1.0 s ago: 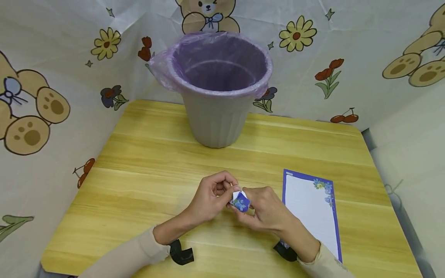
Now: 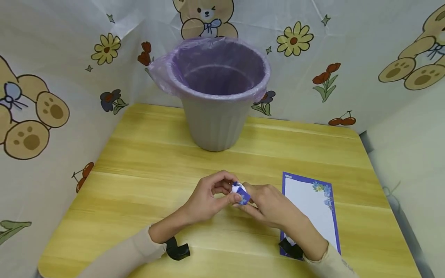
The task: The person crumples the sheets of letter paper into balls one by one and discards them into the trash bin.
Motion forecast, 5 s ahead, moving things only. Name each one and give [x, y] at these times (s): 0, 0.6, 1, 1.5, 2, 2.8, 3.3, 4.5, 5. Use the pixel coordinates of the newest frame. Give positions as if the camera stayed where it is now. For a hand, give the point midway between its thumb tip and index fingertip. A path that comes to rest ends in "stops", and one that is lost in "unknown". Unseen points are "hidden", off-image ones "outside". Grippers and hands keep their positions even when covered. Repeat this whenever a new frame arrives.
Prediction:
blue-bordered floral letter paper: [241, 193] [237, 183] [236, 182] [229, 183] [228, 187] [227, 191] [223, 183] [204, 109] [208, 74]
left hand: [242, 192] [236, 183] [234, 183] [227, 182] [225, 187] [224, 191] [220, 183] [198, 107] [204, 71]
right hand: [241, 203] [245, 185] [244, 186] [240, 172] [271, 102] [265, 65] stops

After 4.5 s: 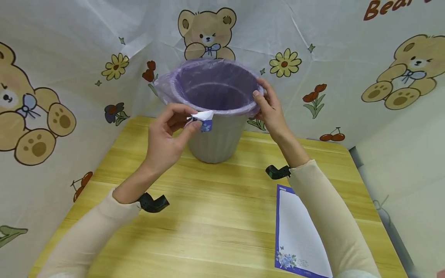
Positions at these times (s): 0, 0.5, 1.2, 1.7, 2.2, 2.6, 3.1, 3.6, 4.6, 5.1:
blue-bordered floral letter paper: [204, 120] [209, 90] [213, 87] hidden hidden hidden hidden hidden hidden hidden
blue-bordered floral letter paper: [298, 231] [298, 231] [298, 231] [298, 231] [298, 231] [298, 231] [298, 231] [298, 231] [295, 222] [294, 220]
left hand: [199, 118] [206, 87] [214, 81] [212, 81] [199, 81] [186, 96] [182, 125] [180, 155] [196, 180] [205, 186]
right hand: [260, 85] [260, 86] [260, 86] [259, 85] [260, 85] [270, 97] [281, 149] [308, 211] [307, 225] [305, 225]

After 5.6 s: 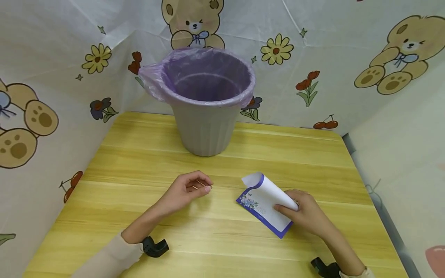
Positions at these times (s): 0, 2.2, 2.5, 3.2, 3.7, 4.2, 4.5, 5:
blue-bordered floral letter paper: [268, 202] [234, 197] [220, 202] [227, 192] [218, 195] [218, 199] [218, 200] [222, 196]
left hand: [214, 187] [215, 178] [221, 182] [232, 186] [227, 183] [228, 189] [229, 192] [231, 186]
right hand: [277, 206] [261, 182] [238, 193] [241, 180] [237, 186] [235, 189] [235, 192] [241, 191]

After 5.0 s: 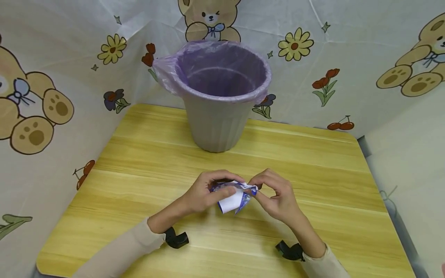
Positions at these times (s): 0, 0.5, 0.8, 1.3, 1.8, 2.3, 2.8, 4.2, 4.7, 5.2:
blue-bordered floral letter paper: [236, 197] [236, 188] [239, 191] [235, 191] [237, 187] [239, 188] [241, 193] [239, 172] [245, 180] [251, 176]
left hand: [242, 185] [249, 189] [244, 185] [241, 184] [247, 190] [242, 188] [242, 192] [242, 174] [246, 180] [241, 180]
right hand: [251, 190] [254, 183] [253, 182] [247, 190] [251, 192] [260, 182] [257, 199] [257, 179] [254, 185] [258, 179]

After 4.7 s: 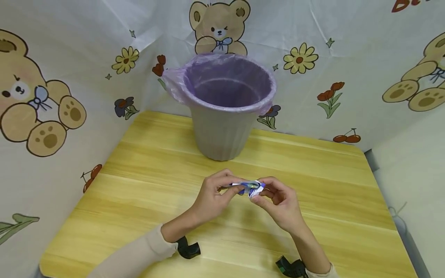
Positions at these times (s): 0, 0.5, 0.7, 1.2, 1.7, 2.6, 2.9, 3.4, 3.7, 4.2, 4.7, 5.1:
blue-bordered floral letter paper: [249, 188] [254, 185] [251, 190] [243, 185] [249, 191] [248, 197] [248, 196] [248, 202] [246, 198] [247, 197] [247, 191] [242, 192]
left hand: [249, 188] [245, 188] [246, 194] [247, 187] [249, 193] [247, 204] [248, 202] [248, 198] [245, 194] [249, 192] [248, 189] [244, 188]
right hand: [257, 193] [261, 188] [260, 193] [251, 190] [252, 198] [251, 203] [252, 199] [253, 203] [250, 198] [255, 192] [253, 189] [250, 190]

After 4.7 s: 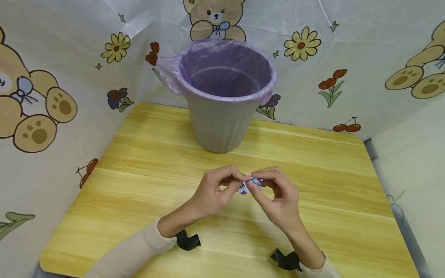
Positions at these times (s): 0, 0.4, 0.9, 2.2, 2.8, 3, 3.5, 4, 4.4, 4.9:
blue-bordered floral letter paper: [248, 185] [243, 186] [245, 188] [241, 184] [235, 181] [233, 180] [228, 180] [227, 182] [226, 185] [224, 187]
left hand: [248, 183] [244, 182] [246, 189] [241, 186] [235, 182] [232, 182] [228, 181] [226, 183] [225, 187] [224, 187]
right hand: [254, 183] [250, 184] [249, 196] [249, 190] [249, 183] [257, 171] [270, 138] [283, 89] [273, 75] [270, 77]

